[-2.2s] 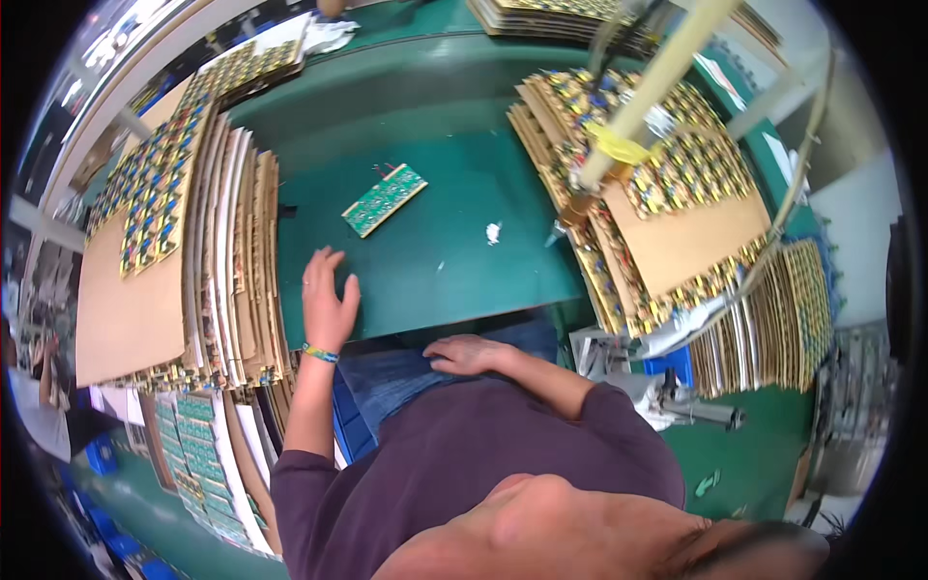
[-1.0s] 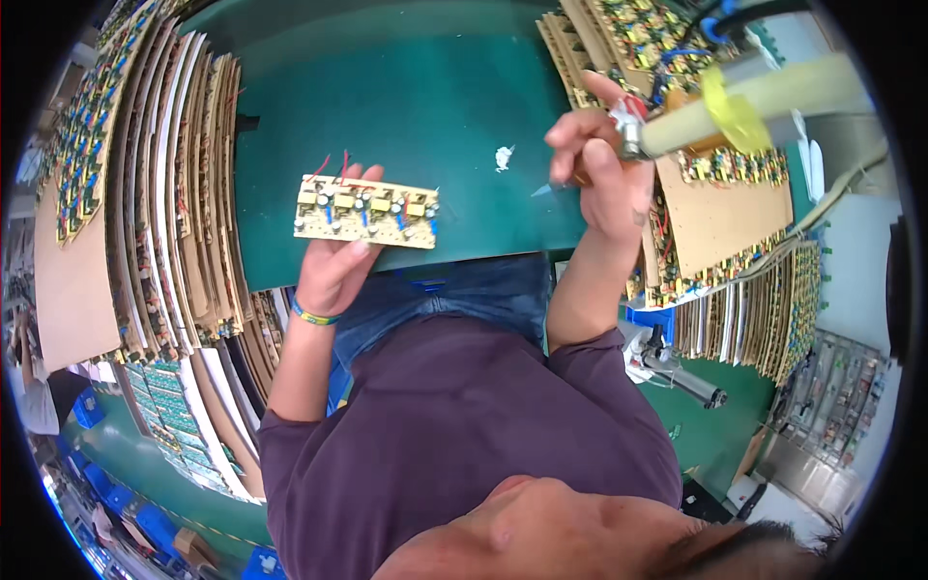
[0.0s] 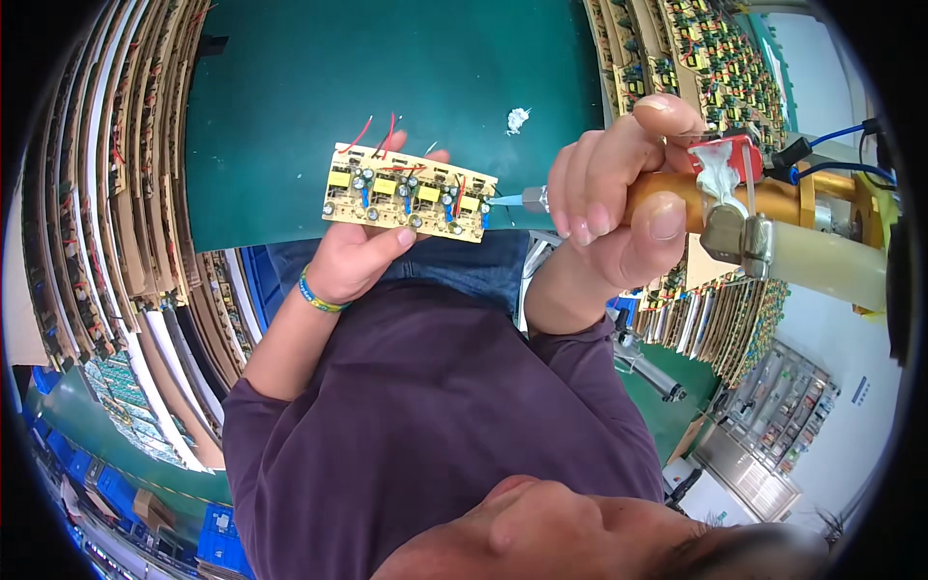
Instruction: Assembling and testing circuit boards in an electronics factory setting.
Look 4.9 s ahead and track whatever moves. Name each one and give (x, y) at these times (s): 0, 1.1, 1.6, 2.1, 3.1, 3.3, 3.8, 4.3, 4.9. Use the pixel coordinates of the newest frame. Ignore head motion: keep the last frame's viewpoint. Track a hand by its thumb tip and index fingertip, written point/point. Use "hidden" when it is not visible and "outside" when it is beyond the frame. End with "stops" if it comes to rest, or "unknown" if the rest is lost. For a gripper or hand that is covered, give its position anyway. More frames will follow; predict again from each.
yellow circuit board with red wires: (409, 193) (412, 209) (415, 216) (411, 213) (425, 216) (427, 216) (428, 217) (433, 222) (436, 223)
gold glue dispenser with blue nozzle: (703, 203) (703, 207) (699, 212) (696, 211) (693, 222) stops
left hand: (416, 230)/(402, 134) (419, 244)/(405, 154) (417, 251)/(406, 157) (413, 250)/(403, 156) (435, 253)/(420, 159) (436, 254)/(420, 160) (435, 254)/(422, 161) (437, 259)/(432, 166) unknown
right hand: (675, 214)/(637, 70) (677, 228)/(642, 67) (675, 237)/(635, 119) (675, 239)/(631, 119) (664, 253)/(627, 91) (668, 246)/(623, 95) (670, 261)/(634, 74) (677, 246)/(626, 79) (676, 254)/(629, 123)

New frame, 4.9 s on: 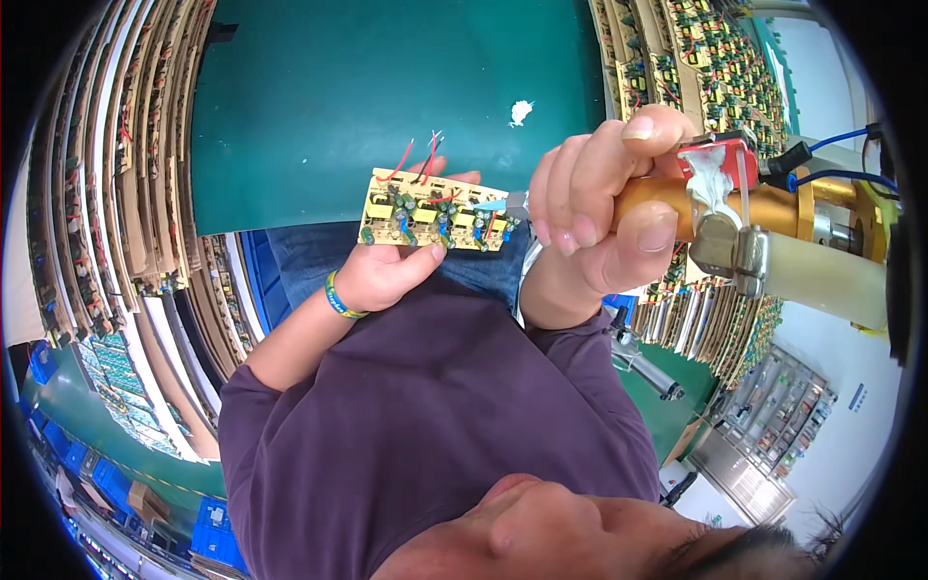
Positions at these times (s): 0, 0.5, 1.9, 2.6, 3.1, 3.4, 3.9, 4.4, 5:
yellow circuit board with red wires: (439, 210) (441, 211) hidden (453, 221) (452, 221) (452, 222) (456, 223) (459, 225) (463, 228)
gold glue dispenser with blue nozzle: (689, 207) (694, 207) (686, 228) (686, 222) (684, 219) (686, 224) (681, 229) (681, 232) (679, 221)
right hand: (676, 228)/(630, 105) (684, 235)/(633, 63) (670, 274)/(625, 107) (668, 252)/(616, 97) (666, 248)/(617, 99) (672, 256)/(612, 64) (659, 262)/(584, 48) (674, 267)/(599, 60) (659, 276)/(594, 74)

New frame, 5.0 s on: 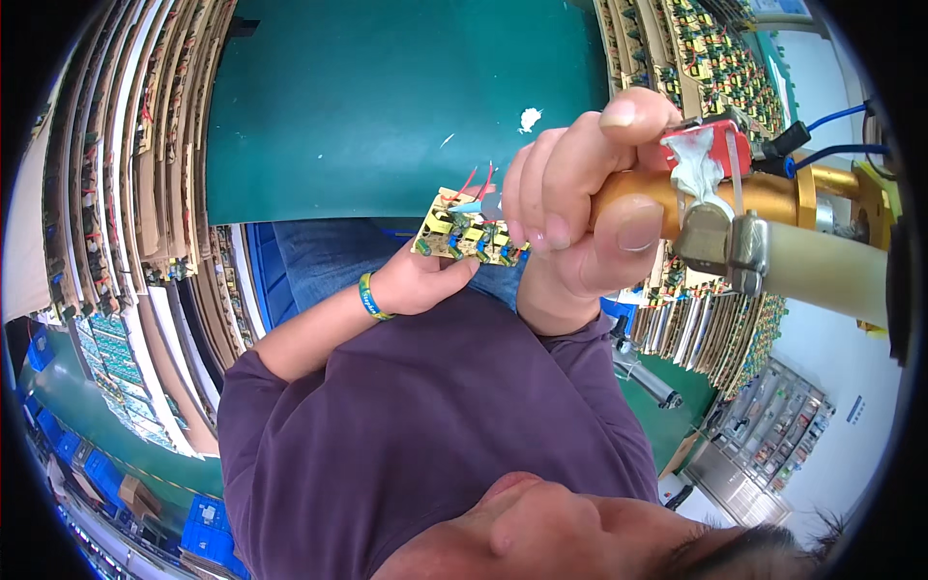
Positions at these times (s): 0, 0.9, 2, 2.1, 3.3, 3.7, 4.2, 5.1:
gold glue dispenser with blue nozzle: (676, 203) (699, 201) (671, 236) (669, 238) (689, 255) (702, 243) (711, 239) (725, 232)
left hand: (480, 264)/(472, 247) (469, 255)/(479, 218) (491, 270)/(486, 188) (492, 272)/(488, 190) (480, 268)/(474, 182) (472, 261)/(462, 170) unknown
right hand: (659, 250)/(601, 78) (682, 237)/(609, 10) (649, 296)/(598, 100) (654, 292)/(593, 68) (663, 286)/(609, 104) (681, 272)/(636, 112) unknown

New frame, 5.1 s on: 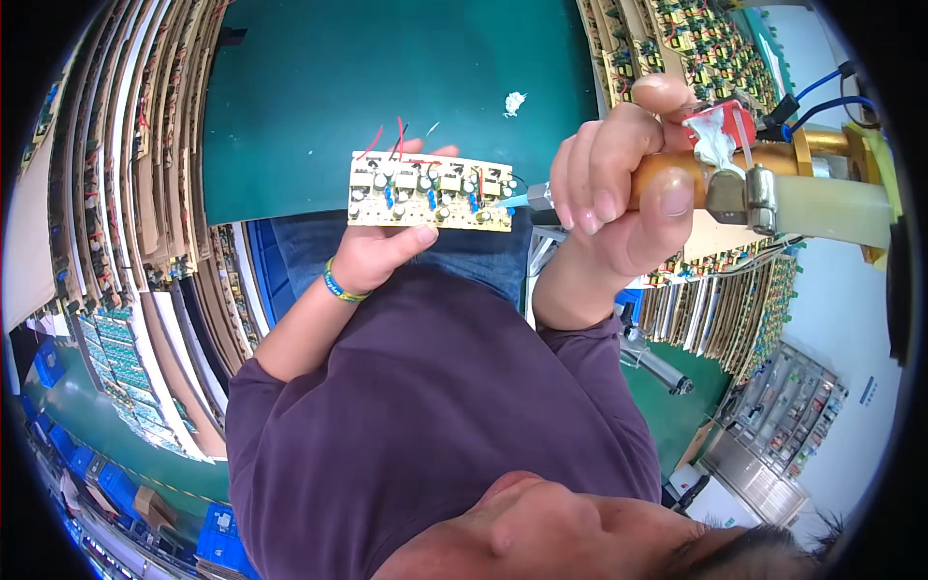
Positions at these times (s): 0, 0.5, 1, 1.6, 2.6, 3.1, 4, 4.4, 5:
yellow circuit board with red wires: hidden (436, 195) (435, 193) (361, 164) hidden hidden hidden hidden hidden
gold glue dispenser with blue nozzle: (706, 177) (706, 183) (706, 183) (673, 95) (665, 75) (647, 59) (692, 86) (680, 77) (669, 90)
yellow circuit board with red wires: hidden hidden hidden outside outside outside outside outside (375, 92)
right hand: (691, 195)/(633, 62) (684, 203)/(636, 90) (685, 201)/(637, 46) (670, 67)/(665, 21) (644, 50)/(648, 30) (621, 39)/(637, 16) (676, 74)/(683, 40) (668, 59)/(669, 25) (644, 67)/(629, 21)

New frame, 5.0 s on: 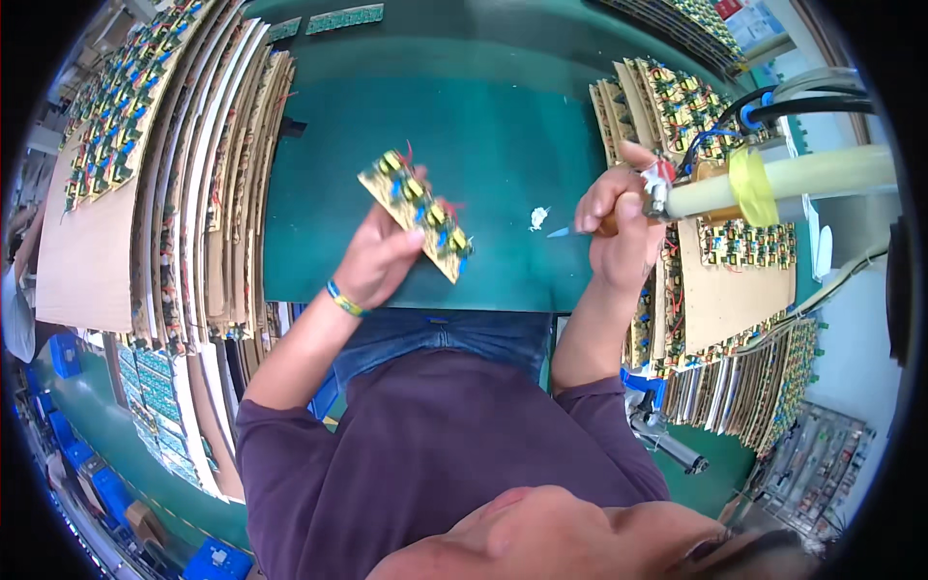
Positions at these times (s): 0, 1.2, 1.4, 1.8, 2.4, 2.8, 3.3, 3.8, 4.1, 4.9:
gold glue dispenser with blue nozzle: (660, 206) (590, 214) (592, 250) (634, 239) (692, 233) stops
yellow circuit board with red wires: (416, 216) (632, 184) (661, 183) (596, 141) (471, 153) (417, 186) (401, 218) (405, 230) (403, 229) (397, 211)
yellow circuit board with red wires: (747, 249) (747, 249) (747, 249) (747, 249) (747, 249) (730, 215) (702, 205) (706, 213) (716, 220) (815, 391)
left hand: (424, 232)/(418, 168) (510, 142)/(516, 118) (630, 163)/(633, 150) (557, 125)/(563, 118) (450, 160)/(460, 139) (399, 198)/(411, 170) (394, 248)/(397, 214) (393, 266)/(400, 224) (393, 265)/(399, 225) (406, 241)/(413, 201)
right hand: (633, 195)/(627, 141) (538, 252)/(549, 177) (544, 292)/(551, 217) (594, 311)/(649, 234) (698, 239)/(730, 209) (696, 232)/(725, 201) (702, 250)/(726, 210) (705, 256)/(736, 222) (710, 256)/(743, 225) (800, 374)/(820, 345)

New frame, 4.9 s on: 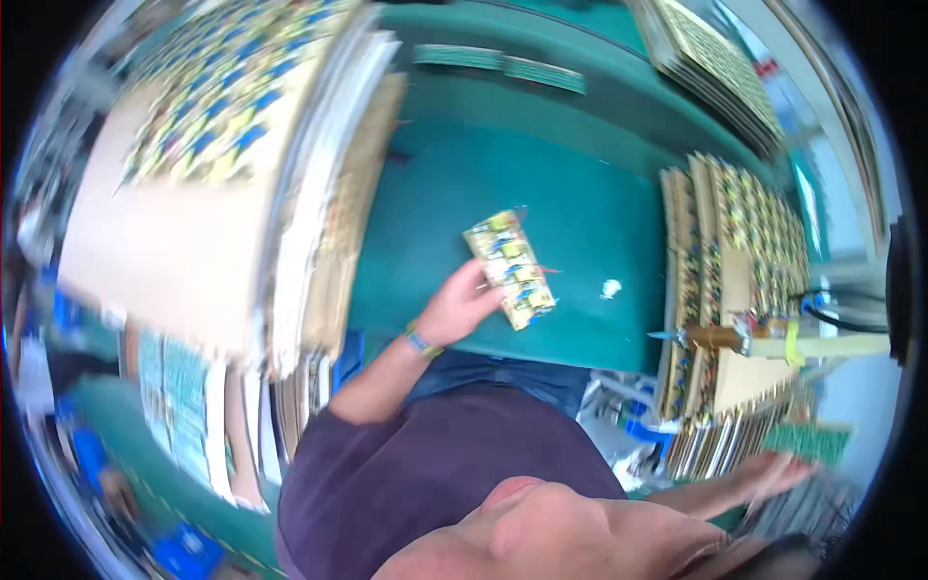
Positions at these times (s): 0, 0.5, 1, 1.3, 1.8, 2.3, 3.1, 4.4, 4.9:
yellow circuit board with red wires: (510, 268) (519, 263) (522, 268) (545, 262) (576, 279) (573, 279) (569, 275) (775, 387) (744, 320)
yellow circuit board with red wires: (806, 442) (164, 313) (197, 291) (197, 291) (194, 277) (131, 233) (140, 144) hidden hidden
left hand: (505, 294)/(513, 258) (519, 278)/(530, 250) (515, 273)/(524, 250) (536, 301)/(541, 261) (204, 325)/(142, 266) (131, 265)/(78, 200) (144, 143)/(121, 117) (511, 294)/(522, 281) (486, 301)/(496, 289)
right hand: (796, 429)/(814, 408) (213, 350)/(72, 318) (380, 269)/(276, 201) (523, 324)/(576, 245) (544, 327)/(584, 261) (545, 326)/(583, 262) (545, 325)/(578, 260) (739, 407)/(779, 393) (724, 326)/(749, 309)

